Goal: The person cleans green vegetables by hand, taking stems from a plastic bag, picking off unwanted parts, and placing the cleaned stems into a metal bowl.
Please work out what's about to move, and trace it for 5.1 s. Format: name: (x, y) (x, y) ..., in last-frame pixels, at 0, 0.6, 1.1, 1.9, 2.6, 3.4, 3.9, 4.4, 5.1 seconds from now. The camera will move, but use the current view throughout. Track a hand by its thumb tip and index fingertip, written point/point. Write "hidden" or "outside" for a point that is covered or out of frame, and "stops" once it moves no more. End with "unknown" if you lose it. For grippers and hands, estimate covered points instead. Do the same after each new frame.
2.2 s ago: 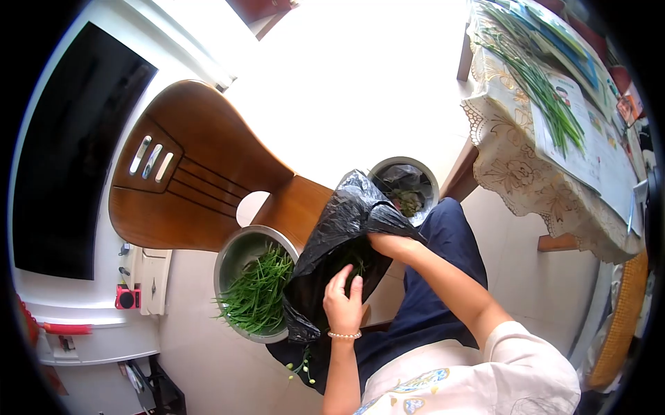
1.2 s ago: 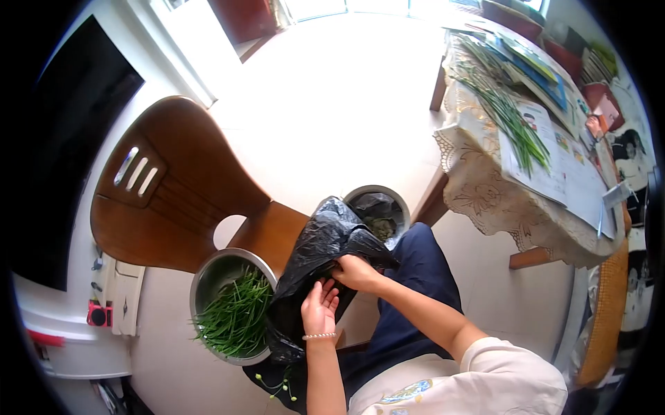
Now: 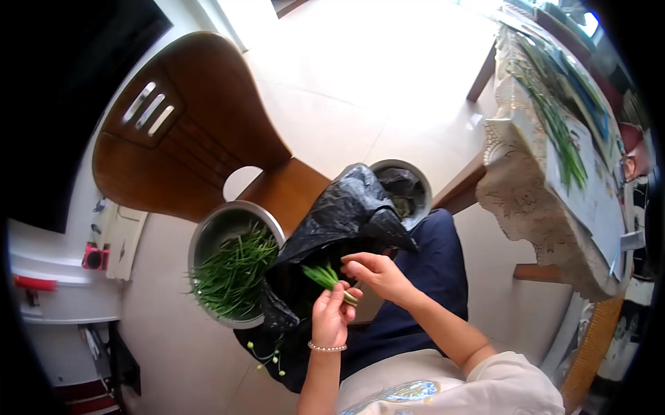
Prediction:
bunch of green chives: (330, 283) (323, 303) (317, 295) (318, 290) (304, 285) (302, 291) (302, 288) (307, 283) (280, 289)
left hand: (336, 285)/(347, 285) (336, 342)/(343, 336) (331, 339)/(328, 331) (329, 336)/(323, 325) (316, 329)/(312, 320) (318, 335)/(312, 328) (316, 329)/(313, 324) (317, 326)/(313, 320) (294, 326)/(294, 320)
right hand: (351, 265)/(344, 259) (346, 288)/(341, 279) (341, 329)/(338, 317) (336, 321)/(339, 313) (336, 315)/(333, 307) (336, 315)/(335, 311) (336, 309)/(334, 302) (335, 305)/(336, 303) (418, 202)/(421, 207)

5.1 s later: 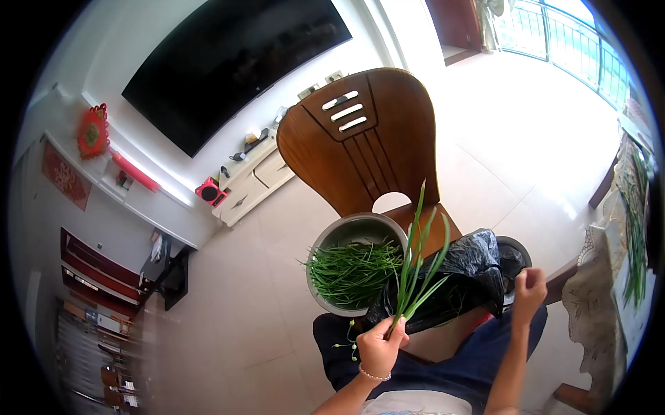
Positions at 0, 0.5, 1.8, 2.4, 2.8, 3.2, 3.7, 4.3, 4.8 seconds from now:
bunch of green chives: (408, 288) (413, 282) (397, 274) (458, 284) (483, 286) (477, 296) (457, 296) (444, 289) (443, 284)
thin chive stalk with flower bud: hidden hidden hidden hidden hidden hidden (496, 269) (479, 270) (476, 269)
left hand: (403, 319)/(403, 317) (406, 315)/(406, 315) (373, 304)/(382, 320) (433, 336)/(431, 335) (434, 338)/(434, 344) (423, 340)/(428, 349) (424, 344)/(436, 339) (428, 323)/(441, 324) (432, 313)/(443, 315)
right hand: (523, 272)/(523, 276) (526, 266)/(526, 265) (512, 275)/(508, 278) (450, 287)/(436, 285) (486, 279)/(467, 287) (513, 248)/(492, 257) (526, 245)/(504, 235) (475, 297)/(475, 267) (459, 293)/(456, 291)

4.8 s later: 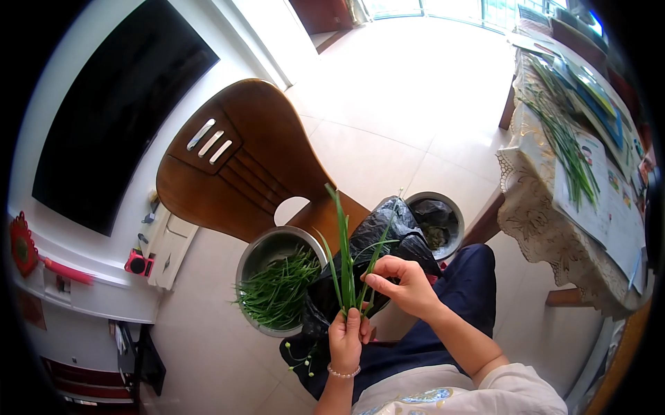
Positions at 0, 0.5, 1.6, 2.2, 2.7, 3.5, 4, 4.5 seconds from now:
bunch of green chives: (349, 278) (349, 286) (349, 275) (351, 280) (335, 287) (309, 289) (265, 284) hidden
thin chive stalk with flower bud: (378, 249) (361, 224) hidden (365, 247) (357, 244) (387, 229) (380, 238) (414, 193)
left hand: (351, 309)/(367, 305) (355, 303)/(367, 295) (358, 295)/(373, 294) (360, 292)/(373, 285) (349, 300)/(361, 292) (320, 294)/(329, 293) (256, 275)/(273, 273) (373, 310)/(383, 308)
right hand: (368, 281)/(366, 279) (362, 273)/(362, 260) (363, 282)/(366, 284) (367, 283)/(369, 279) (359, 286)/(358, 279) (360, 283)/(362, 280) (383, 279)/(379, 274) (426, 256)/(422, 249)

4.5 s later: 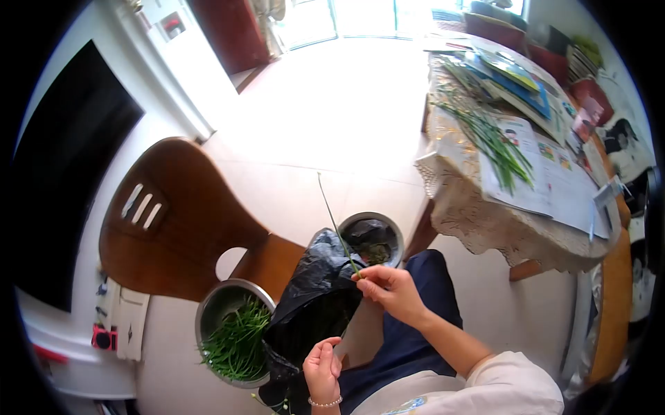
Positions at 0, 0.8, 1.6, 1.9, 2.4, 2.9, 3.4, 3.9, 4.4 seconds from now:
wilted chive scraps: hidden hidden hidden (326, 311) (316, 283) (335, 253) hidden hidden hidden
single green chive stem: hidden hidden hidden hidden (320, 327) (311, 335) (311, 331) (307, 334) (304, 336)
left hand: (328, 344)/(337, 339) (321, 326)/(318, 317) (339, 324)/(326, 316) (333, 325)/(319, 315) (314, 324)/(303, 313) (301, 327)/(299, 328) (301, 324)/(302, 325) (294, 328)/(294, 329) (283, 325)/(280, 322)
right hand: (362, 283)/(357, 277) (380, 292)/(375, 283) (341, 301)/(328, 301) (332, 304)/(325, 304) (320, 304)/(317, 303) (333, 262)/(330, 262) (366, 260)/(366, 247) (318, 305)/(314, 301) (321, 331)/(316, 328)

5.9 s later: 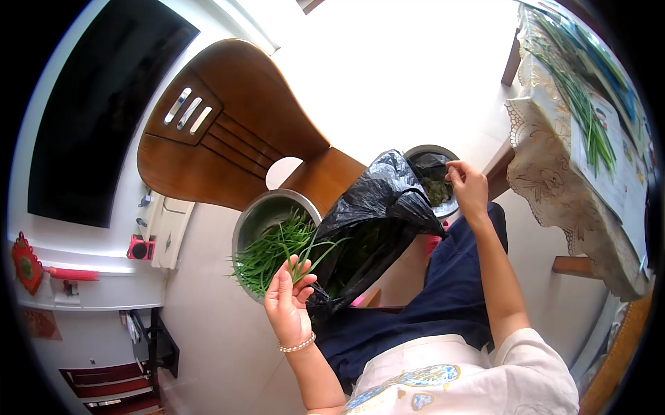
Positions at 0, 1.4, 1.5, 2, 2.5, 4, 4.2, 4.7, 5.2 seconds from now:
bunch of long green chives: hidden hidden hidden hidden hidden (381, 251) (379, 254) (380, 258) (373, 264)
left hand: (284, 271)/(292, 258) (279, 251)/(285, 245) (305, 254)/(310, 244) (331, 241)/(317, 229) (404, 293)/(402, 278) (373, 238)/(384, 230) (376, 242)/(383, 236) (378, 249)/(387, 245) (376, 262)/(387, 252)
right hand: (451, 171)/(448, 169) (384, 253)/(383, 251) (390, 252)/(388, 251) (404, 218)/(390, 200) (390, 190)/(389, 184) (382, 228)/(382, 226) (387, 220)/(383, 214) (388, 252)/(389, 246) (398, 270)/(398, 265)

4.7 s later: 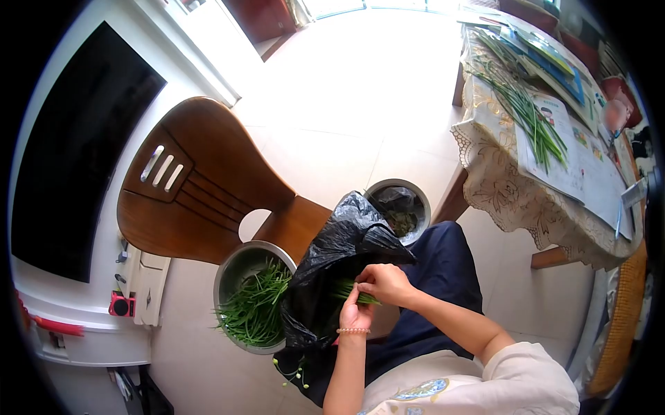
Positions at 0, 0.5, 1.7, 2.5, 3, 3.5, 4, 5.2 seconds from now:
bunch of long green chives: (355, 293) (349, 298) (366, 315) (331, 273) (329, 264) (355, 257) (353, 260) (248, 274)
left hand: (352, 284)/(361, 280) (353, 297)/(361, 286) (386, 363)/(408, 363) (327, 314)/(342, 312) (327, 315)/(339, 313) (336, 316)/(344, 314) (325, 317)/(322, 314) (271, 304)/(283, 300)
right hand: (361, 285)/(362, 280) (374, 300)/(373, 295) (399, 293)/(382, 298) (364, 236)/(348, 238) (369, 230)/(355, 231) (403, 200)/(427, 173) (393, 222)/(391, 208) (416, 221)/(414, 215)

